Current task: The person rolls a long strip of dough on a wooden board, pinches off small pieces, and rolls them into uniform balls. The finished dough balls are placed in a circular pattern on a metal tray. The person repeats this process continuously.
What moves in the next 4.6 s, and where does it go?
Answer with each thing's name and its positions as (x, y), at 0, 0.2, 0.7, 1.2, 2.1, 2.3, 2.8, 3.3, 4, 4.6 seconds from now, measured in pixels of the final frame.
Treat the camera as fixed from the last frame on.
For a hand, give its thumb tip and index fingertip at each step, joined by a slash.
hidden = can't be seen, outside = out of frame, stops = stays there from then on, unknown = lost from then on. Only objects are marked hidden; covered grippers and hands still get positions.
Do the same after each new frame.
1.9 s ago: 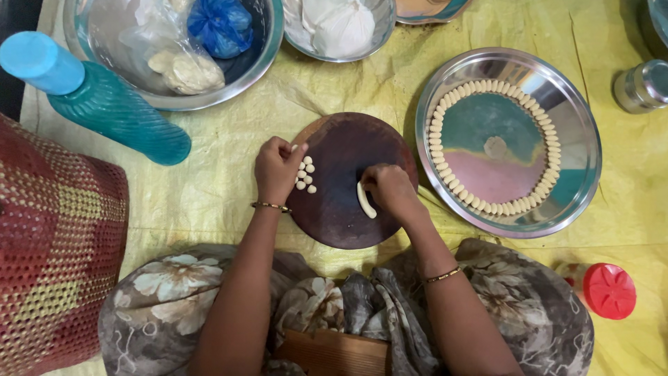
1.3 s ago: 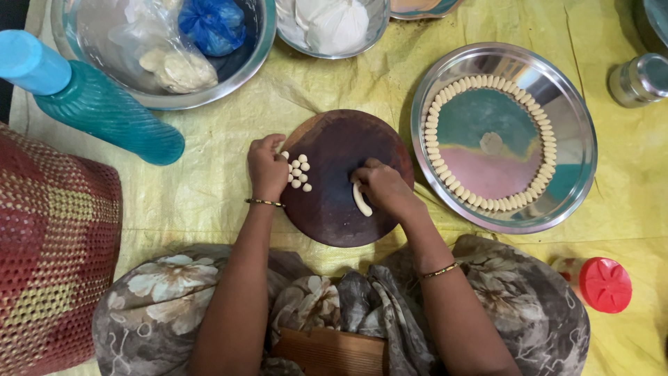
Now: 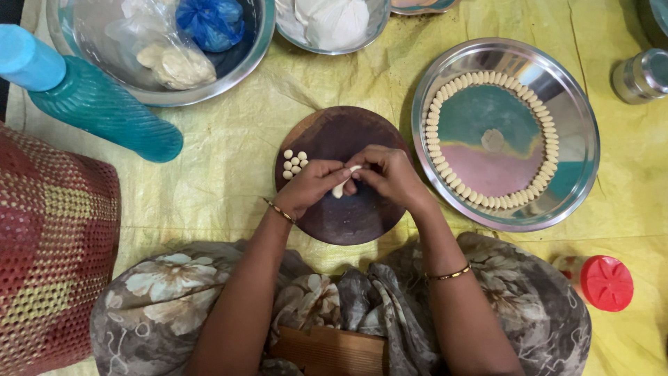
dough strip: (344, 181) (343, 173) (351, 168) (383, 145) (364, 187) stops
left hand: (348, 171)/(355, 177) (344, 171)/(349, 177) (343, 169)/(346, 177) (357, 174)/(355, 179) (301, 137)/(326, 126) (289, 130)/(309, 113) (285, 147)/(337, 124) (282, 145)/(336, 122) (321, 167)/(357, 148) (309, 161)/(360, 146)
right hand: (356, 174)/(349, 167) (355, 169)/(345, 162) (350, 173)/(344, 163) (381, 148)/(382, 140) (322, 179)/(314, 174) (328, 182)/(321, 173) (319, 182)/(324, 137) (304, 202)/(298, 155) (312, 203)/(317, 149) (283, 235)/(284, 182)

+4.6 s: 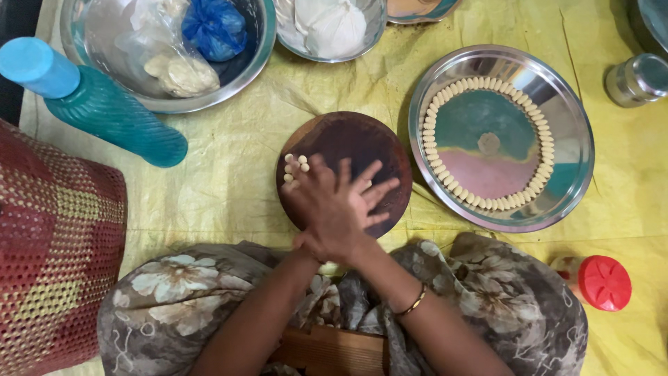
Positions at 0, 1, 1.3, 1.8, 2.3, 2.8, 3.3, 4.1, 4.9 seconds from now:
dough strip: (367, 185) (367, 185) (367, 185) (367, 185) (367, 185) (355, 189) (347, 175) (351, 177) (348, 168)
small dough piece: hidden hidden hidden hidden hidden hidden hidden (373, 158) (372, 179)
left hand: (309, 166)/(359, 151) (285, 136)/(288, 153) (293, 150)/(288, 146) (292, 155)/(296, 148) (286, 143)/(288, 138) (361, 182)/(363, 183) (348, 177)/(350, 185) (354, 181)/(356, 175) (340, 166)/(348, 168)
right hand: (284, 238)/(285, 186) (375, 145)/(387, 126) (365, 150)/(376, 132) (366, 164)/(372, 153) (378, 195)/(366, 173) (362, 194)/(360, 181) (349, 183)/(344, 170) (374, 166)/(374, 153) (366, 170)/(366, 152)

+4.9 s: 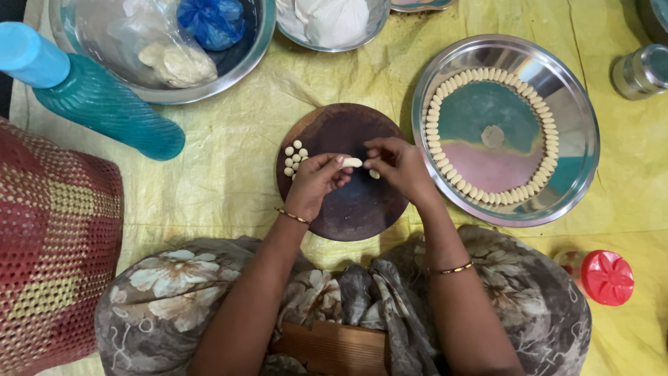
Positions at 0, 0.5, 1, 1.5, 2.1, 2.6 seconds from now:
dough strip: (351, 162) (353, 165) (346, 167) (329, 148) (341, 155) (346, 161)
small dough piece: hidden hidden (357, 167) (361, 161) (348, 179) (348, 179)
left hand: (341, 159)/(349, 161) (346, 164)/(349, 163) (342, 167)/(345, 167) (324, 150)/(330, 145) (333, 153)/(337, 148) (337, 158)/(343, 156)
right hand: (367, 163)/(367, 145) (352, 171)/(349, 158) (353, 172)/(351, 163) (357, 168)/(362, 158) (344, 174)/(348, 138) (342, 167)/(341, 152)

